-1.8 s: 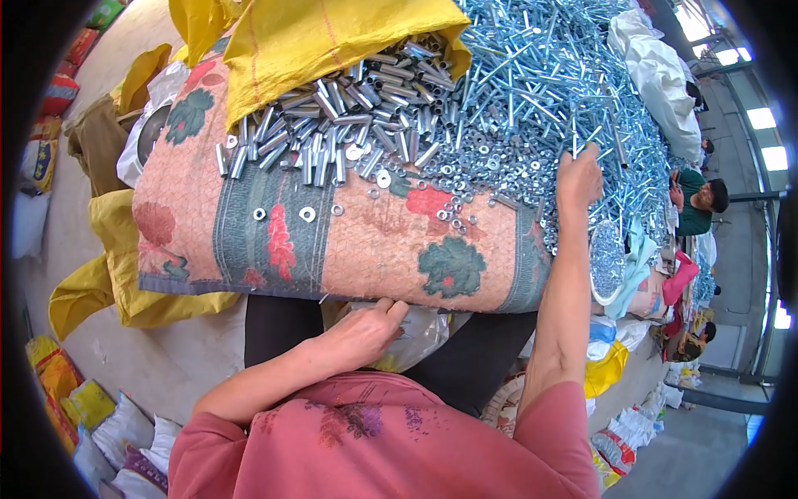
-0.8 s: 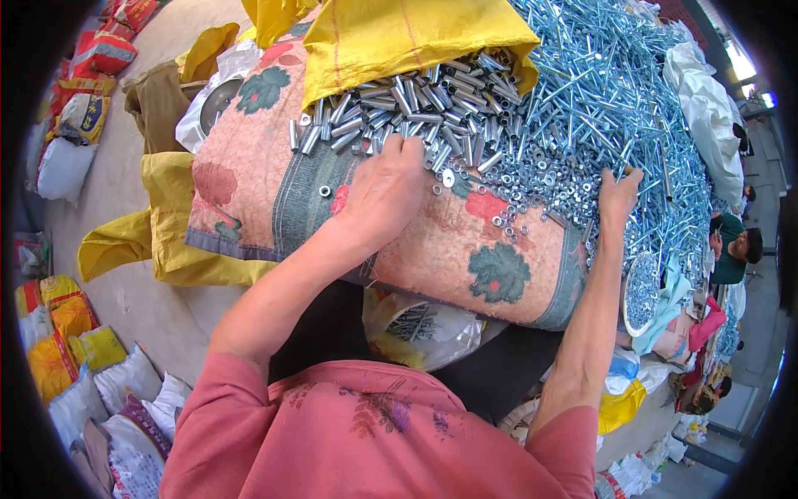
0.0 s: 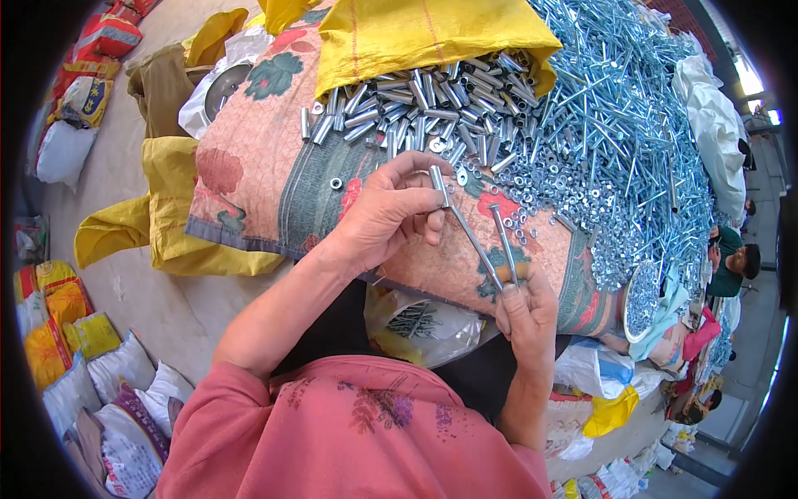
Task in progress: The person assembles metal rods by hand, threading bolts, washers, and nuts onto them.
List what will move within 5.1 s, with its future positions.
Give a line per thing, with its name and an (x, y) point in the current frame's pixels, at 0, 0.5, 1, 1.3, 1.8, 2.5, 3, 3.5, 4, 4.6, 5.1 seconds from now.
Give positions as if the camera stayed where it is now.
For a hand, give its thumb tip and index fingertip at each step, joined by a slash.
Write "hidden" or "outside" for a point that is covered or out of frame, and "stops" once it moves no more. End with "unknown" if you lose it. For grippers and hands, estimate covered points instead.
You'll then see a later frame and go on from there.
long steel bolt: (471, 237) (474, 242) (462, 167) (453, 125) (427, 175) (460, 210) (437, 200) (451, 211) (472, 262) (485, 283) (500, 284)
long steel bolt: (505, 246) (524, 232) (547, 237) (548, 259) (479, 272) (460, 218) (417, 204) (418, 210) (440, 249) (452, 257) (462, 255)
short steel sleeve: (439, 186) (456, 217) (446, 214) (440, 212) (430, 209) (467, 253) (424, 238) (425, 247) hidden hidden hidden
short steel sleeve: hidden hidden hidden (466, 171) (459, 204) (448, 255) (407, 236) (405, 245) hidden hidden hidden
small steel washer: hidden hidden hidden hidden hidden hidden hidden hidden (519, 242) (530, 267) (464, 295)
left hand: (444, 194)/(446, 175) (466, 233)/(461, 219) (464, 161)/(448, 151) (473, 175)/(464, 185) (458, 210)/(459, 220) (467, 260)/(464, 264) (422, 251)/(437, 240) (420, 254)/(432, 247) (432, 281)/(436, 281) (448, 293)/(450, 297) (451, 295)/(456, 296)
right hand: (506, 286)/(498, 278) (511, 267)/(499, 261) (533, 247)/(524, 234) (544, 255)/(537, 233) (464, 277)/(472, 247) (455, 300)/(488, 206) (477, 188)/(487, 184) (461, 189)/(465, 181) (504, 232)/(494, 225) (527, 272)/(533, 260) (561, 219)/(569, 211)

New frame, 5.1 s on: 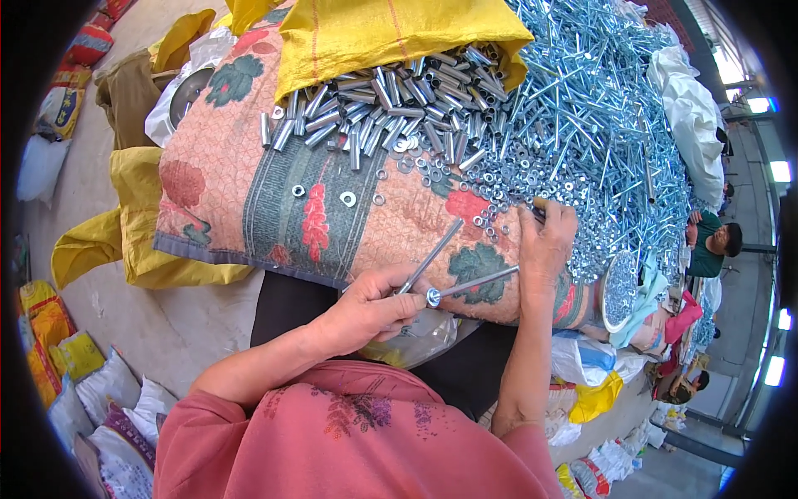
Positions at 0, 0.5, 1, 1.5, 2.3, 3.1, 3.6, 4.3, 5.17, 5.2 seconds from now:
long steel bolt: (470, 284) (457, 271) (464, 285) (476, 290) (469, 276) (477, 264) (482, 286) hidden hidden hidden
long steel bolt: (429, 257) (417, 251) (430, 260) (420, 255) (416, 239) (420, 236) (357, 290) (433, 266) (445, 252) (445, 252)
short steel sleeve: hidden hidden hidden (432, 290) (429, 281) (436, 276) (449, 292) hidden hidden hidden
small steel washer: (433, 298) (421, 288) (432, 299) (452, 290) (450, 279) (454, 271) (467, 288) hidden hidden hidden
small steel hex nut: hidden (520, 236) (491, 262) (458, 291) (459, 279) (461, 268) (472, 288) hidden hidden hidden
left hand: (420, 299)/(425, 299) (415, 292)/(419, 293) (422, 302)/(428, 305) (419, 293)/(423, 297) (417, 283)/(416, 284) (423, 287)/(425, 289) (429, 305)/(432, 296) (427, 299)/(435, 290) (424, 280)/(437, 286) (423, 278)/(435, 287)
right hand: (531, 212)/(539, 204) (525, 239)/(530, 235) (455, 289)/(466, 270) (460, 291)/(468, 280) (505, 274)/(487, 249) (500, 281)/(480, 267) (475, 283)/(465, 282) (503, 215)/(502, 205) stops

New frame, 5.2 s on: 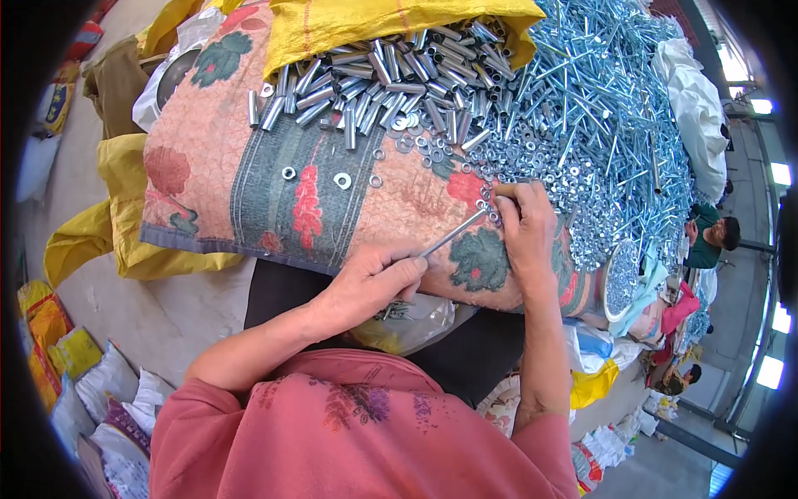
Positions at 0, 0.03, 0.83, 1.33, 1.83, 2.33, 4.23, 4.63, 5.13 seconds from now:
long steel bolt: (449, 237) (449, 237) (447, 244) (458, 267) (462, 279) (465, 266) (491, 264) (522, 315) (539, 328)
short steel sleeve: hidden hidden hidden hidden hidden hidden (445, 284) (482, 324) hidden
small steel washer: hidden hidden hidden (499, 252) (501, 269) (428, 279) (459, 277) (492, 323) (501, 337)
small steel hex nut: hidden hidden hidden hidden hidden (531, 187) (465, 276) (496, 322) (509, 339)
left hand: (427, 267)/(439, 273) (425, 265)/(437, 274) (421, 269)/(434, 266) (427, 283)/(435, 277) (428, 287)/(431, 291) (439, 288)/(448, 273) (448, 299)/(442, 319) (477, 326)/(470, 338) (495, 339)/(485, 347)
right hand: (501, 199)/(501, 187) (503, 200)/(503, 188) (514, 218)/(517, 212) (502, 246)/(502, 243) (517, 258)/(496, 256) (519, 212)/(528, 197) (511, 296)/(507, 257) (536, 314)/(524, 265) (523, 336)/(520, 314)

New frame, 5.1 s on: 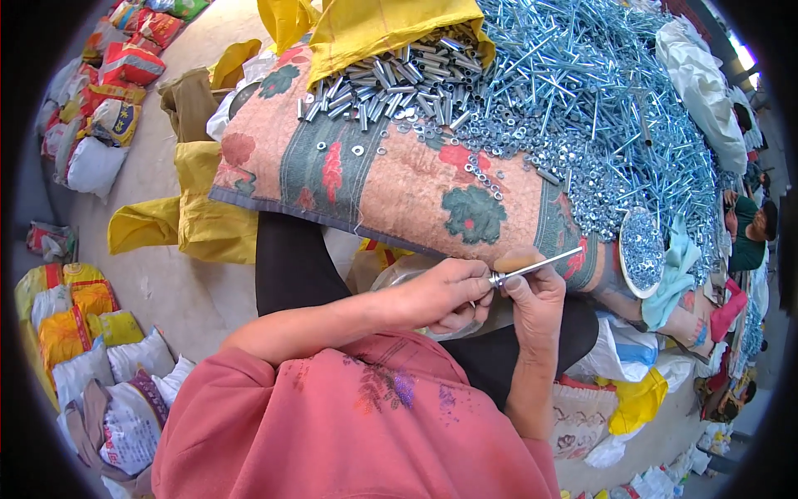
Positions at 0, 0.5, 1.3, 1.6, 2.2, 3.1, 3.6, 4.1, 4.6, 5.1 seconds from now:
long steel bolt: (531, 268) (509, 261) (490, 264) hidden hidden hidden hidden hidden hidden hidden
long steel bolt: hidden hidden hidden hidden hidden (557, 102) (537, 120) (418, 182) (414, 191) (447, 188)
long steel bolt: hidden hidden hidden hidden hidden hidden (550, 114) (445, 196) (438, 210) (476, 203)
short steel sleeve: hidden hidden hidden hidden hidden (429, 117) (404, 137) (385, 143) (385, 144) (405, 145)
short steel sleeve: hidden hidden hidden hidden hidden hidden (393, 138) (375, 150) (375, 153) hidden
small steel washer: (494, 281) (476, 267) (456, 273) hidden hidden hidden hidden hidden hidden hidden
small steel hex nut: (500, 279) (481, 265) (462, 271) hidden hidden hidden hidden hidden hidden hidden
left hand: (486, 280)/(479, 293) (474, 272)/(462, 277) (452, 284)/(442, 273) (438, 249)/(432, 239) (468, 120)/(453, 98) (431, 96)/(438, 99) (400, 134)/(423, 120) (379, 131)/(391, 125) (376, 125)/(390, 127) (394, 141)/(408, 148)
right hand: (512, 272)/(510, 255) (482, 267)/(484, 248) (459, 268)/(461, 266) (450, 294)/(456, 280) (497, 278)/(496, 265) (547, 108)/(557, 115) (543, 139)/(540, 146) (438, 226)/(436, 230) (435, 239)/(435, 242) (469, 234)/(469, 235)

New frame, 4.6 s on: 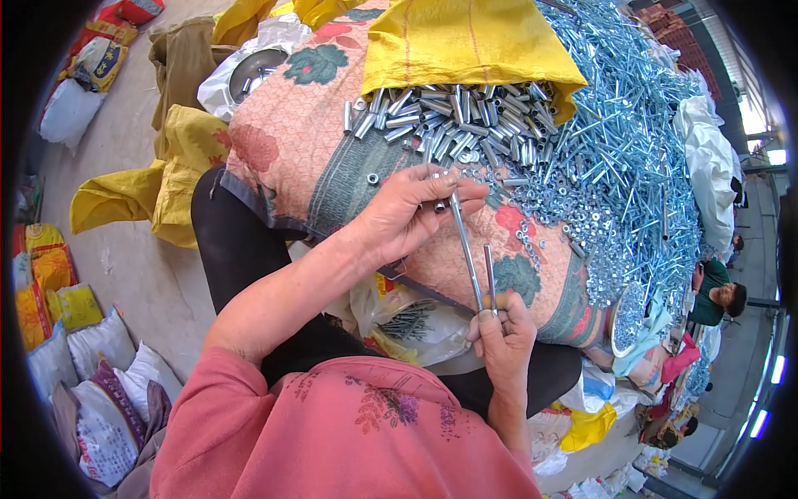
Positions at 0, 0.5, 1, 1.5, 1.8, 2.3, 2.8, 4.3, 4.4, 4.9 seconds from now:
long steel bolt: (468, 253) (501, 258) (505, 274) (474, 226) (456, 200) (451, 197) (449, 203) (446, 207) (465, 208) (475, 224)
long steel bolt: (490, 281) (528, 282) (539, 299) (518, 231) (512, 190) (475, 285) (473, 268) (519, 270) (517, 269) (498, 291)
short steel sleeve: (453, 197) (482, 212) (468, 236) (482, 231) (477, 234) (468, 223) (470, 237) (445, 238) hidden hidden
short steel sleeve: (439, 205) hidden hidden hidden (458, 240) (451, 229) (461, 244) (435, 239) hidden hidden
short steel sleeve: hidden hidden hidden hidden (443, 243) (437, 231) (442, 249) (465, 220) (483, 233) (479, 271)
left hand: (450, 174)/(460, 176) (473, 207)/(480, 213) (472, 243)/(482, 228) (476, 215)/(479, 220) (469, 203)/(485, 216) (464, 195)/(477, 208) (466, 207)/(479, 218) (467, 209)/(476, 216) (476, 227)/(486, 235) (484, 255)/(484, 259)
right hand: (484, 311)/(482, 312) (517, 313)/(515, 311) (543, 319)/(540, 313) (509, 274)/(507, 268) (509, 221)/(508, 209) (481, 311)/(486, 291) (480, 293)/(482, 270) (530, 301)/(524, 268) (535, 299)/(527, 269) (531, 314)/(514, 290)

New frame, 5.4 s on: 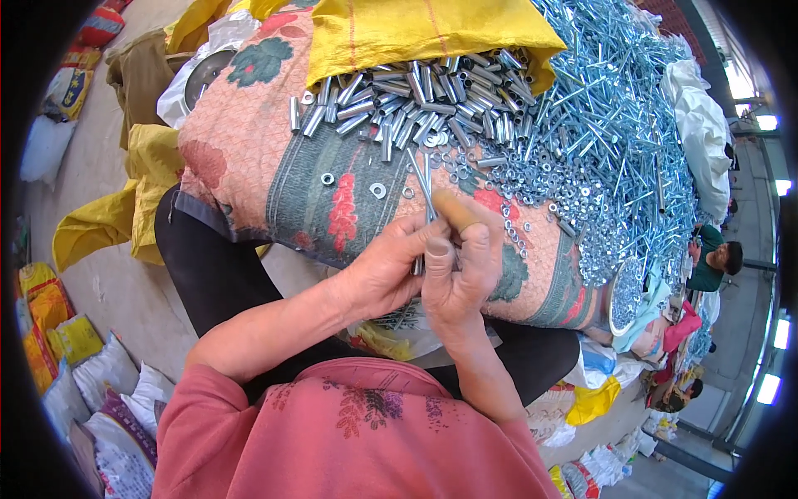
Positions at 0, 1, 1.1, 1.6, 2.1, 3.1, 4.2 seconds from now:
long steel bolt: (423, 187) (435, 172) (434, 169) (465, 214) (482, 250) (487, 253) (514, 268)
long steel bolt: (426, 206) (408, 176) (407, 172) (434, 218) (462, 238) stops
short steel sleeve: hidden (411, 222) (410, 221) hidden hidden hidden (476, 270)
short steel sleeve: (419, 262) (394, 230) (392, 228) hidden hidden hidden hidden
small steel washer: hidden hidden hidden (508, 196) (517, 234) (463, 263) (495, 269)
small steel hex nut: hidden hidden hidden hidden hidden (532, 237) (501, 269)
left hand: (440, 217)/(460, 223) (424, 197)/(442, 195) (422, 195)/(440, 194) (446, 237)/(456, 240) (453, 272)/(460, 271) (458, 272)/(466, 272) (464, 277)/(468, 276)
right hand: (447, 231)/(453, 207) (481, 196)/(478, 178) (475, 187)/(471, 170) (505, 201)/(506, 195) (530, 225)/(513, 223) (543, 236)/(542, 231) (510, 269)/(510, 257)

